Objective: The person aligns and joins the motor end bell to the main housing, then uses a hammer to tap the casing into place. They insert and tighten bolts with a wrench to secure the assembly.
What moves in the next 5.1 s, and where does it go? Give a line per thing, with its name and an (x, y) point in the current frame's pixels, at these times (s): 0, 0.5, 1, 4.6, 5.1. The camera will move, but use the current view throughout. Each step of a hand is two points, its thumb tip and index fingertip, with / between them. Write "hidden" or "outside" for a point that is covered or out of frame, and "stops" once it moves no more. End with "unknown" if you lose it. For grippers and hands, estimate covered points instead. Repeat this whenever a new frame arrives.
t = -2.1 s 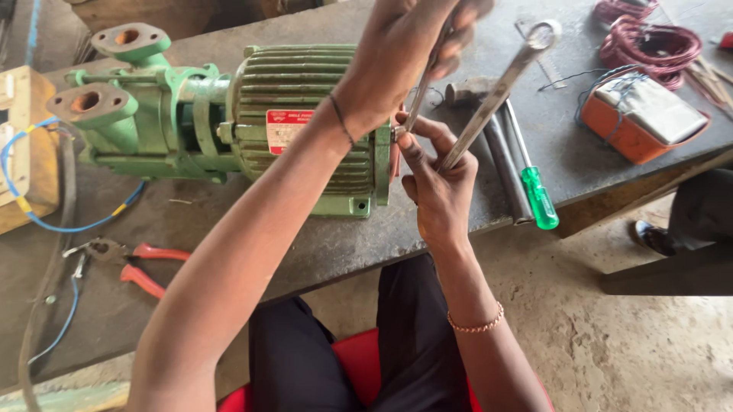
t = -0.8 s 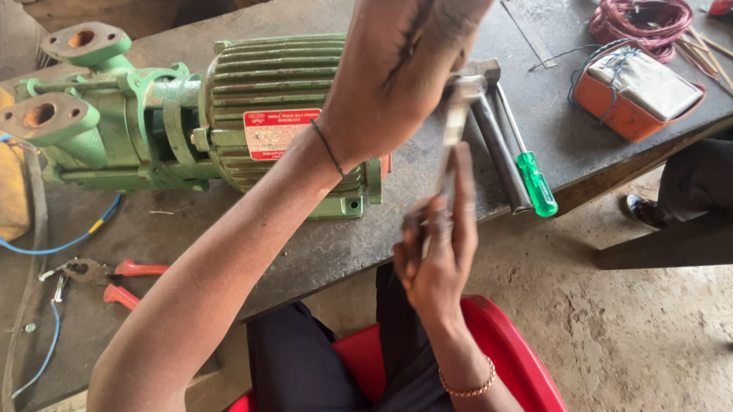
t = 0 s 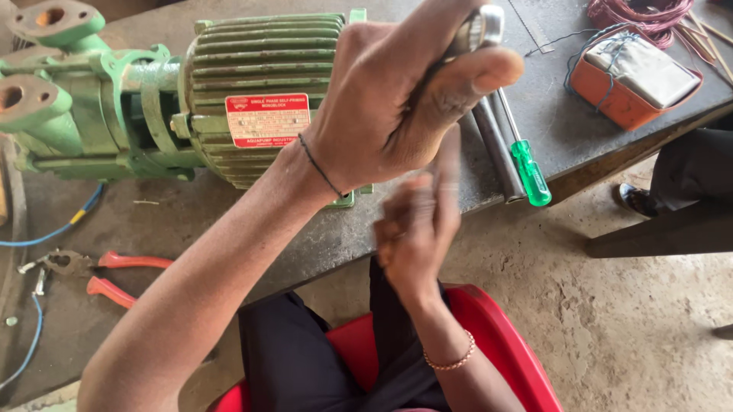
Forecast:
small steel ring wrench: (411, 161) (394, 169) (382, 174) (464, 154) (464, 154)
long steel ring wrench: (470, 40) hidden hidden (418, 55) (414, 57)
left hand: (469, 89)/outside (444, 8)/(442, 36) (456, 9)/(458, 10) unknown
right hand: (409, 181)/(435, 130) (399, 190)/(428, 140) (385, 187)/(408, 137) outside outside

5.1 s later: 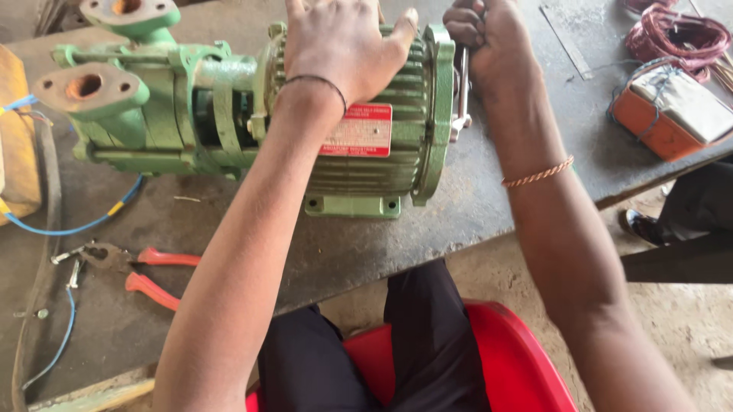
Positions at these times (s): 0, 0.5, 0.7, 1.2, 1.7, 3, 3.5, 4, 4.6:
long steel ring wrench: (464, 74) (460, 65) (460, 65) (452, 89) (457, 100) (467, 114) (538, 131) (630, 124) (595, 181)
left hand: (410, 16)/(370, 7) (408, 13)/(369, 5) (404, 20)/(369, 32) (407, 19)/(367, 25) (410, 14)/(371, 20) (408, 11)/(375, 27) (422, 20)/(375, 49) (491, 65)/outside (530, 188)/(515, 124)
right hand: outside outside (410, 1)/(421, 16) (397, 18)/(407, 30) (418, 21)/(420, 47) (475, 36)/(466, 32) (582, 60)/(564, 60) outside/(729, 30) outside/(729, 206)

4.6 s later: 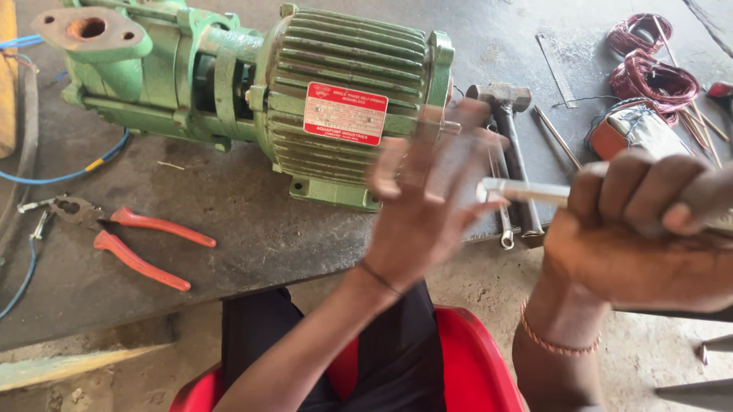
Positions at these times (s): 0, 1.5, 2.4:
long steel ring wrench: (561, 196) (486, 188) (512, 219)
left hand: (503, 194)/(496, 131) (461, 131)/(448, 118) (455, 131)/(445, 119)
right hand: outside/(670, 227) (468, 296)/(503, 268) (475, 269)/(526, 296)

